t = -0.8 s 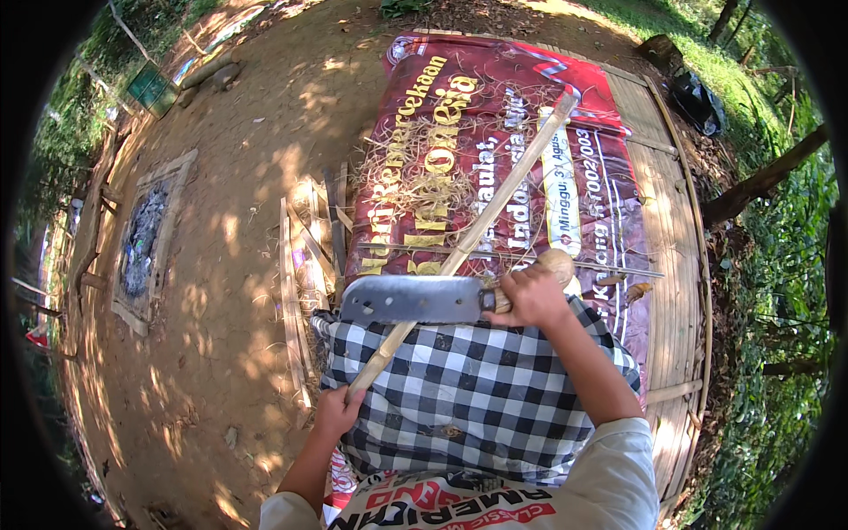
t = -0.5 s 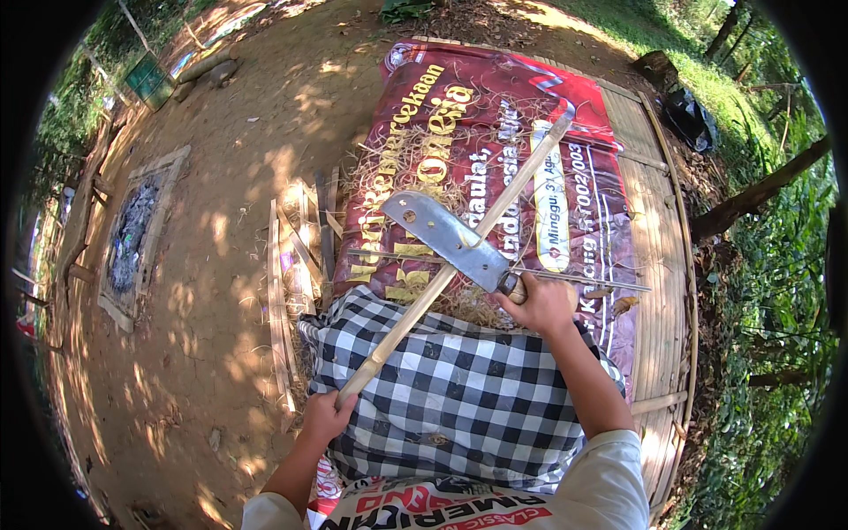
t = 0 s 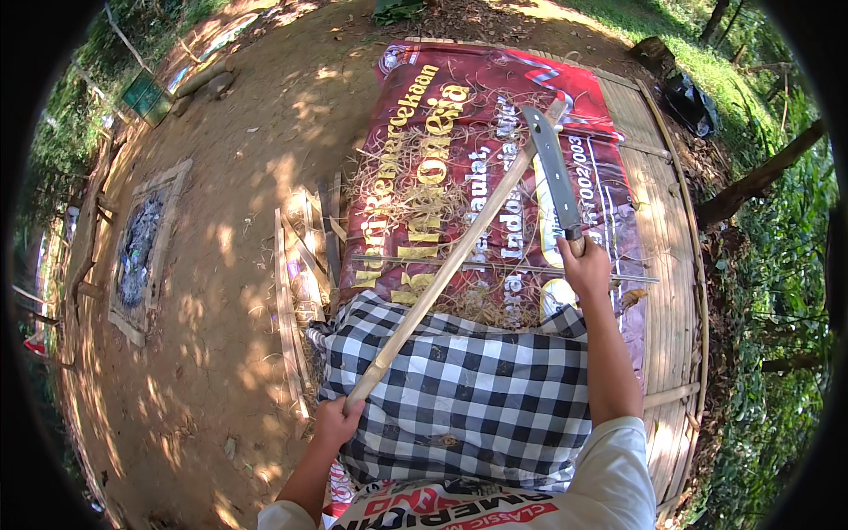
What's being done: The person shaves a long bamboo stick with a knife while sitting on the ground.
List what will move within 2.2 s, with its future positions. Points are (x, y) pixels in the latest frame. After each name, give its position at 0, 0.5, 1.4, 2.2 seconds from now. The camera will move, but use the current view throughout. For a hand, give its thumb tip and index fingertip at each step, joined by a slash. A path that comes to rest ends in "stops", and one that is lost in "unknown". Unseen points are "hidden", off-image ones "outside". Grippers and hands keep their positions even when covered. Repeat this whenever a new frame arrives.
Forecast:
broad-bladed knife with wooden handle: (558, 183) (438, 282) (473, 230) (500, 235)
right hand: (555, 243)/(574, 253) (487, 307)/(508, 289) (514, 279)/(525, 269) (549, 265)/(555, 254)

